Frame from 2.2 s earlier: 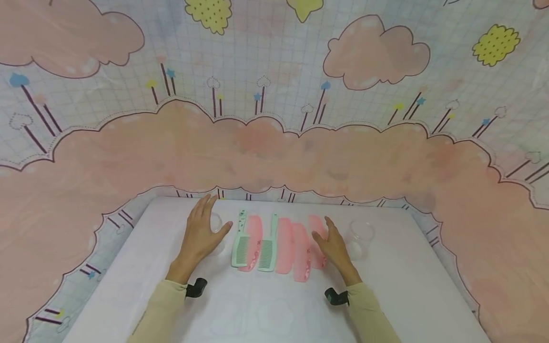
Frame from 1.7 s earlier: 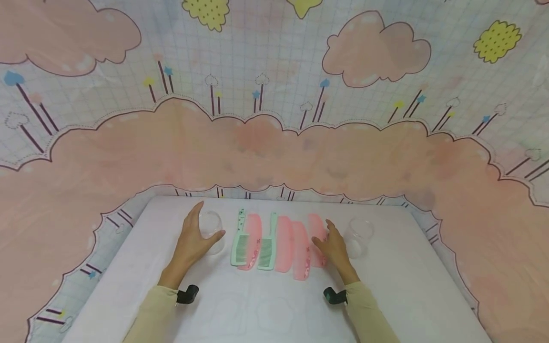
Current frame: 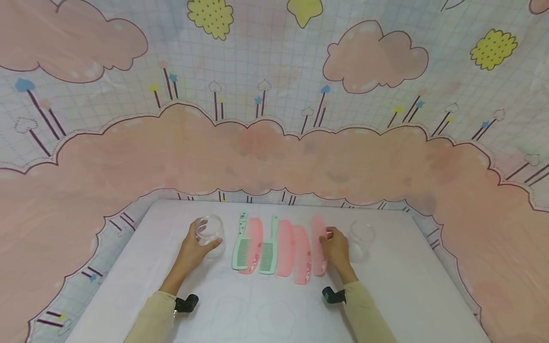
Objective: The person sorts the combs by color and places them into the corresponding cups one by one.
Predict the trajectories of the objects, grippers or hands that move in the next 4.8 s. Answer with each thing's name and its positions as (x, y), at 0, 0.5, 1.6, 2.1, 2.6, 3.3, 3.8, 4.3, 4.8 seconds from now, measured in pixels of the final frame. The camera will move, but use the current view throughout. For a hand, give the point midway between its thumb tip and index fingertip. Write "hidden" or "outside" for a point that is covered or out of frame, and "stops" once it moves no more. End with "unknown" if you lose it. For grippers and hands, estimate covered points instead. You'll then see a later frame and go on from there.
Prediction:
pink comb: (318, 245) (320, 236) (299, 215) (277, 209) (255, 204) (230, 194) (219, 199) (213, 210) (212, 216)
right hand: (318, 232) (320, 227) (301, 210) (279, 207) (258, 204) (233, 195) (222, 198) (213, 206) (212, 213)

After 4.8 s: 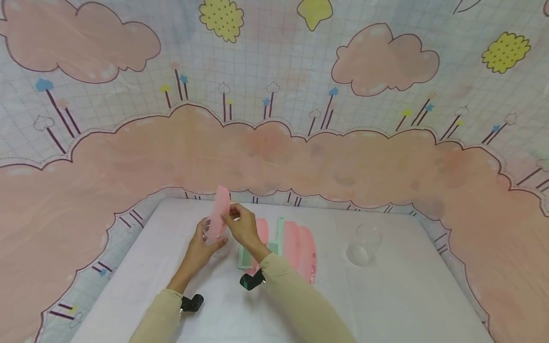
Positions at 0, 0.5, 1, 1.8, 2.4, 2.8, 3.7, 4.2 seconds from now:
right hand: (218, 213) (217, 219) (221, 216) (241, 215) (259, 221) (277, 220) (302, 227) (307, 234)

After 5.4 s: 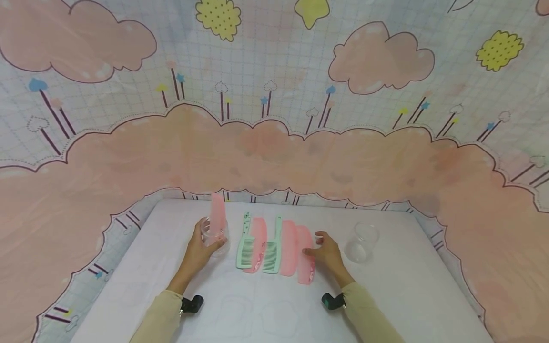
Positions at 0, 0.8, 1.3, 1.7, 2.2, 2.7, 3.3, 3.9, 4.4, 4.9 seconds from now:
pink comb: (305, 254) (309, 252) (310, 252) (311, 252) (315, 249) (314, 239) (314, 229) (313, 224) (297, 222) (285, 216)
right hand: (304, 242) (308, 243) (307, 241) (305, 243) (310, 241) (311, 230) (309, 224) (305, 220) (288, 219) (275, 216)

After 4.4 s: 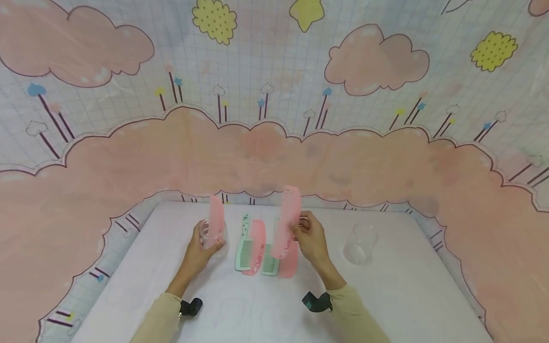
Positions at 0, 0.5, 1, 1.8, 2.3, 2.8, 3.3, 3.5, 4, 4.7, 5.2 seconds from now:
pink comb: (287, 223) (272, 219) (259, 214) (238, 204) (231, 202) (226, 200) (222, 207) (221, 209) (215, 215) (212, 222) (213, 221)
right hand: (286, 221) (273, 218) (259, 213) (239, 204) (233, 200) (227, 199) (221, 206) (220, 210) (214, 215) (214, 223) (219, 220)

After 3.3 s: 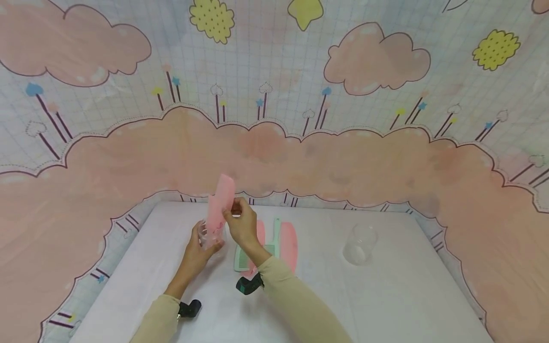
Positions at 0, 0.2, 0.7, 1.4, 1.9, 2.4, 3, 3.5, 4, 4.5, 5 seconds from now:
pink comb: (220, 207) (220, 209) (214, 216) (211, 222) stops
right hand: (220, 207) (219, 210) (213, 215) (213, 224) (217, 220) (229, 220) (248, 218) (265, 223) (279, 229) (283, 229) (284, 233)

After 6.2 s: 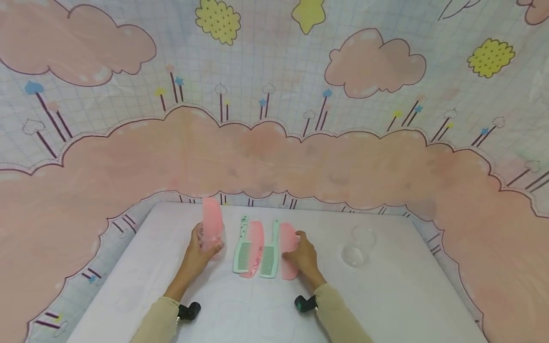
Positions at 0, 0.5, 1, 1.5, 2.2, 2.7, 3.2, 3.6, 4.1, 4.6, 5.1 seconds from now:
pink comb: (289, 251) (283, 239) (288, 243) (287, 247) (288, 234) (281, 224) (275, 229) (263, 229) (251, 225) (241, 221) (234, 212)
right hand: (284, 243) (288, 237) (291, 234) (290, 232) (284, 222) (279, 215) (271, 215) (261, 213) (249, 212) (239, 209) (232, 201)

